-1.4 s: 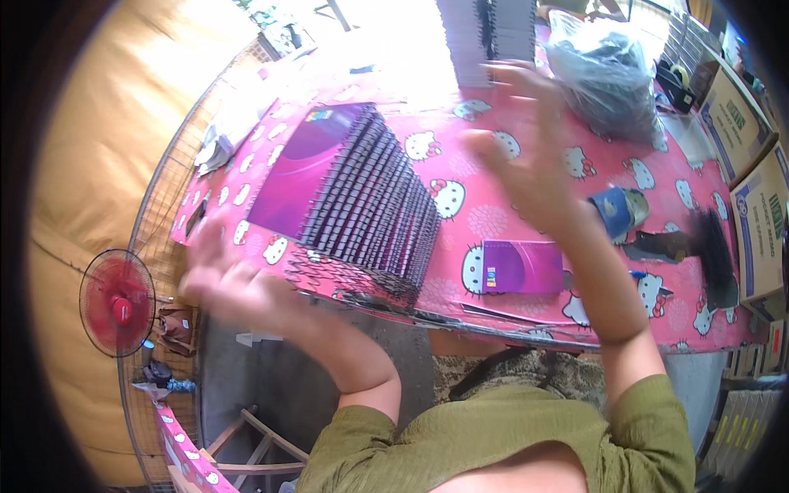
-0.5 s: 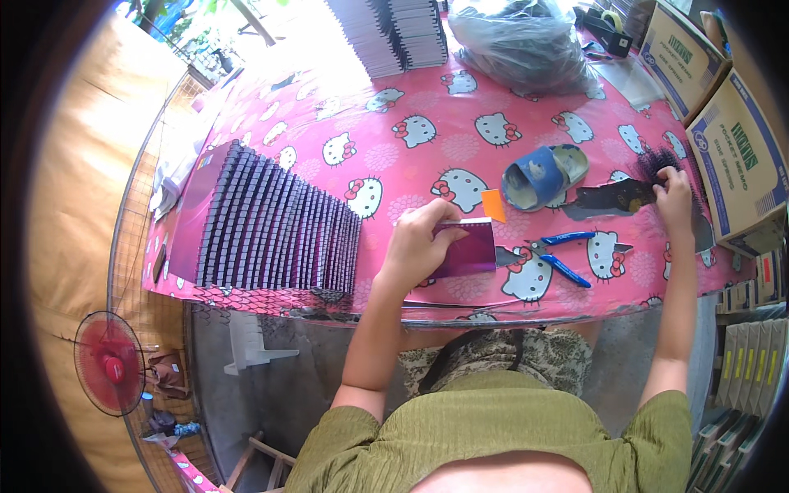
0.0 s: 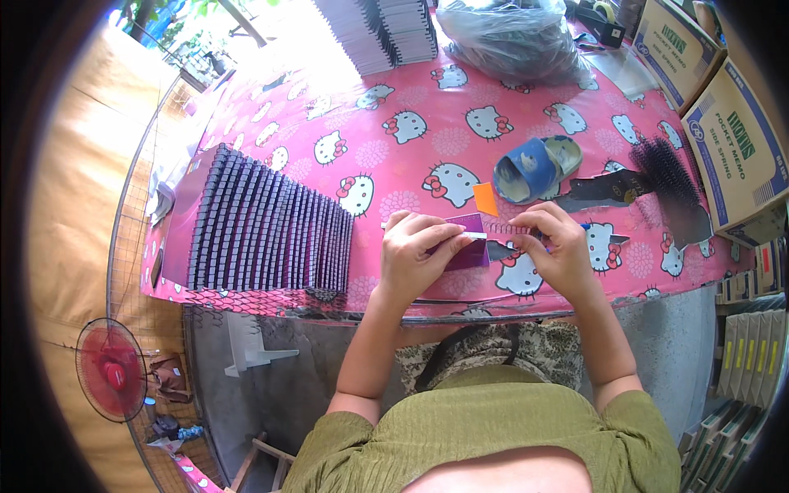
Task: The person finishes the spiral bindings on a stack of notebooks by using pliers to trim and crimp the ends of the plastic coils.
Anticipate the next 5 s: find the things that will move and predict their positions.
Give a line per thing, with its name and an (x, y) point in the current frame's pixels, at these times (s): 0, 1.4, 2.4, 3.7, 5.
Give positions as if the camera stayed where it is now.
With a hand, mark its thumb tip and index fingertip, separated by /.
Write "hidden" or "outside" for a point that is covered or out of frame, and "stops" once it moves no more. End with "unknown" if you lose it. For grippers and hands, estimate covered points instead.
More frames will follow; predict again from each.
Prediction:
blue slipper: (536, 169) (536, 169) (494, 203) (502, 138) (530, 165)
blue-handled pliers: (584, 228) (584, 228) (584, 228) (584, 228) (491, 290)
purple pocket notebook: (459, 242) (457, 239) (453, 247) (444, 231) (449, 237)
black spiral coil: (505, 229) (471, 235) (453, 239) (447, 220) (458, 234)
left hand: (468, 240)/(456, 230) (460, 243)/(457, 230) (464, 243)/(443, 228) (405, 242)/(393, 224) (448, 277)/(444, 267)
right hand: (516, 238)/(514, 222) (473, 239)/(484, 234) (515, 223)/(498, 187) (536, 156)/(529, 133) (487, 310)/(496, 278)

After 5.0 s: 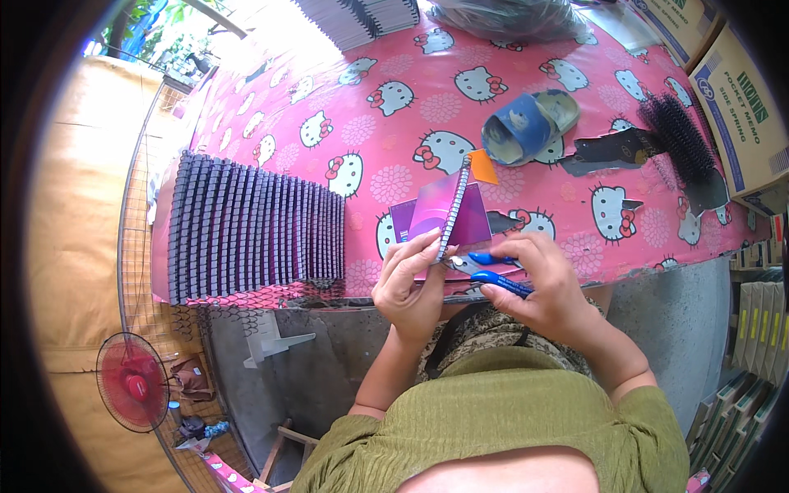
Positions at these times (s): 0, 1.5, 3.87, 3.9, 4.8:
blue slipper: (529, 126) (529, 126) (525, 129) (527, 128) (483, 206)
blue-handled pliers: (491, 271) (560, 213) stops
purple pocket notebook: (444, 212) (164, 223) stops
purple pocket notebook: (409, 222) (450, 217) (444, 237) (446, 236) (423, 239)
black spiral coil: (455, 207) (176, 223) stops
black spiral coil: hidden hidden (507, 242) (509, 241) (425, 233)
left hand: (446, 255)/(439, 246) (450, 207)/(434, 179) (463, 248)/(449, 221) (465, 247)/(449, 218) (452, 241)/(422, 212)
right hand: (489, 291)/(498, 254) (580, 161)/(579, 143) (542, 150)/(540, 118) (552, 141)/(550, 106) (497, 207)/(466, 153)

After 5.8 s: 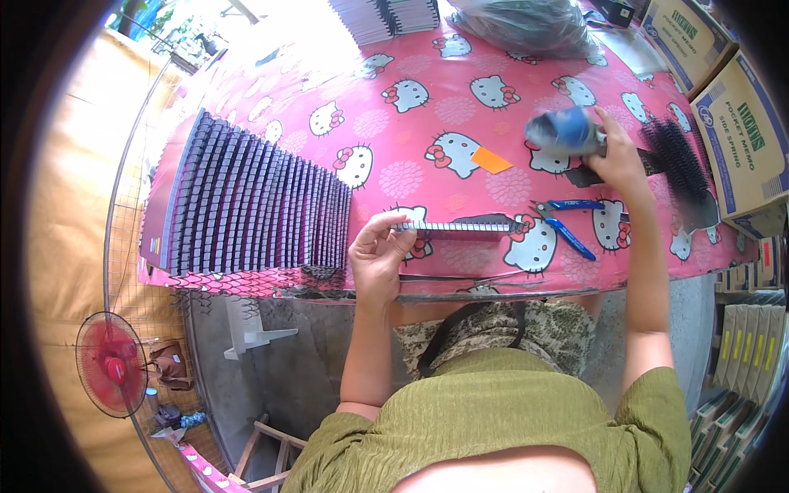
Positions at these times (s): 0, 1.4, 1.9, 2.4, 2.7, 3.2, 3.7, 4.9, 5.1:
blue-handled pliers: (563, 221) (552, 219) (551, 220) (476, 242) (450, 249) (467, 254) (497, 293) (207, 94) (223, 68)
purple pocket notebook: (456, 229) (446, 202) (442, 204) (442, 197) (422, 196) (423, 198) (459, 229) (163, 196) (164, 198)
black spiral coil: (461, 227) (449, 189) (441, 192) (441, 183) (413, 193) (422, 196) (457, 226) (186, 190) (182, 186)
left hand: (412, 234)/(399, 213) (412, 229)/(400, 219) (409, 219)/(398, 214) (400, 216)/(393, 217) (410, 224)/(394, 228) (429, 224)/(413, 232) (455, 268)/(456, 267) (109, 239)/(152, 223) (109, 253)/(138, 223)
right hand: (589, 152)/(600, 104) (551, 233)/(561, 201) (550, 233)/(561, 202) (479, 260)/(481, 221) (455, 268)/(456, 223) (473, 276)/(476, 232) (522, 281)/(492, 296) (183, 129)/(219, 86) (189, 108)/(230, 66)

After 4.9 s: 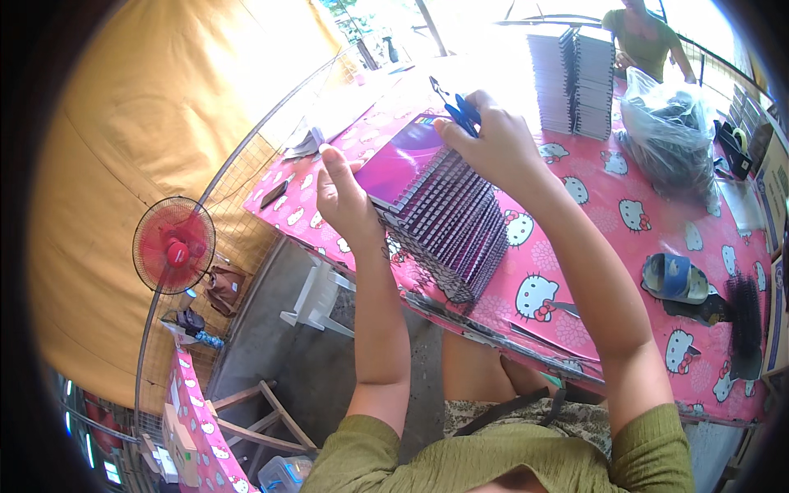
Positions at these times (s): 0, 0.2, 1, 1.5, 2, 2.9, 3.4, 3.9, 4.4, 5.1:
blue-handled pliers: (459, 111) (483, 102) (554, 258) (564, 250) (564, 252) (509, 237) (510, 225) (513, 191) (474, 202) (474, 213)
left hand: (318, 152)/(358, 171) (311, 162)/(339, 161) (414, 269)/(409, 250) (417, 272)/(418, 256) (411, 272)/(415, 261) (432, 284)/(424, 260) (401, 264)/(411, 252) (354, 252)/(360, 232) (423, 224)/(398, 212) (411, 226)/(390, 223)
right hand: (441, 125)/(469, 111) (458, 115)/(486, 104) (549, 266)/(568, 246) (554, 259)/(577, 241) (553, 260)/(569, 243) (498, 235)/(507, 232) (500, 223)/(512, 218) (488, 208)/(506, 175) (474, 223)/(483, 178) (465, 237)/(512, 213)

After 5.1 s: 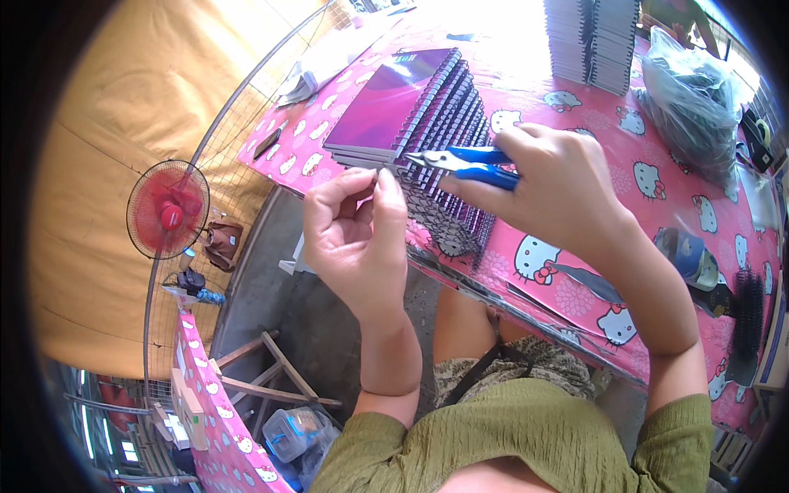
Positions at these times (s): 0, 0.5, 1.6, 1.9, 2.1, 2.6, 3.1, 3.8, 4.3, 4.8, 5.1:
blue-handled pliers: (469, 164) (469, 172) (470, 187) (483, 188) (469, 191) (480, 194) (472, 201) (481, 206) (486, 211) (490, 214) (483, 214)
bunch of black coil offcuts: (374, 180) (387, 192) (382, 214) (366, 228) (382, 218) (391, 217) (391, 219) (390, 223) (396, 227) (396, 232) (410, 231)
left hand: (390, 180)/(365, 176) (404, 189)/(374, 190) (410, 191)/(380, 187) (398, 194)/(369, 190) (415, 197)/(383, 188) (420, 199)/(388, 189) (417, 198)/(391, 192) (421, 208)/(392, 195) (424, 218)/(399, 205) (426, 220)/(399, 209) (441, 219)/(412, 209)
right hand: (456, 192)/(515, 166) (460, 202)/(510, 162) (466, 212)/(505, 166) (476, 208)/(516, 169) (464, 213)/(507, 181) (475, 209)/(516, 174) (471, 220)/(519, 205) (481, 230)/(518, 208) (488, 235)/(525, 211) (489, 235)/(528, 215) (483, 241)/(517, 218)

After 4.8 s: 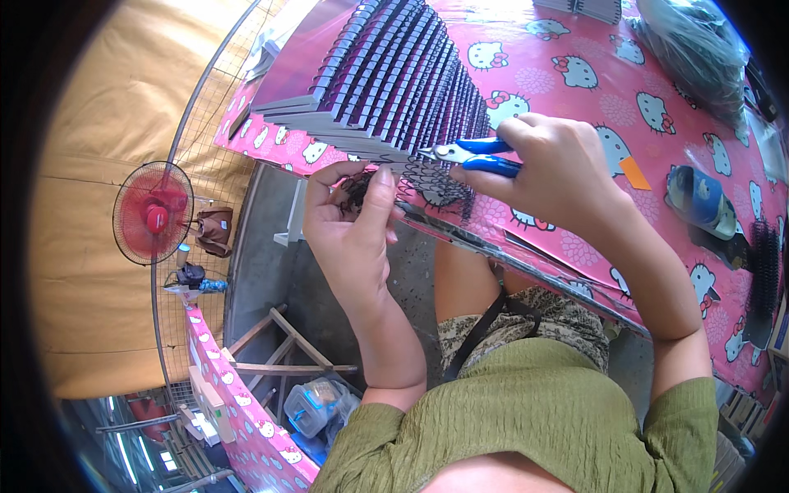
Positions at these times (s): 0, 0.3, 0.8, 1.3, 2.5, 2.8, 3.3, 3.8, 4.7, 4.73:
blue-handled pliers: (472, 154) (465, 155) (472, 163) (481, 166) (476, 166) (493, 167) (493, 170) (484, 172) (485, 177) (485, 178)
bunch of black coil offcuts: (359, 190) (376, 187) (383, 187) (391, 189) (405, 190) (399, 195) (410, 198) (416, 198) stops
left hand: (391, 171)/(361, 162) (411, 167)/(377, 160) (413, 172)/(378, 164) (426, 176)/(387, 165) (436, 176)/(396, 165) (431, 179)/(396, 171) (448, 186)/(411, 176) (451, 184)/(417, 176) (447, 188)/(421, 181) (447, 188)/(421, 181)
right hand: (474, 179)/(519, 152) (469, 186)/(507, 156) (471, 189)/(513, 163) (483, 188)/(518, 160) (476, 175)/(507, 150) (492, 178)/(522, 152) (490, 179)/(518, 148) (487, 195)/(515, 165) (483, 193)/(511, 168) (487, 198)/(515, 173)

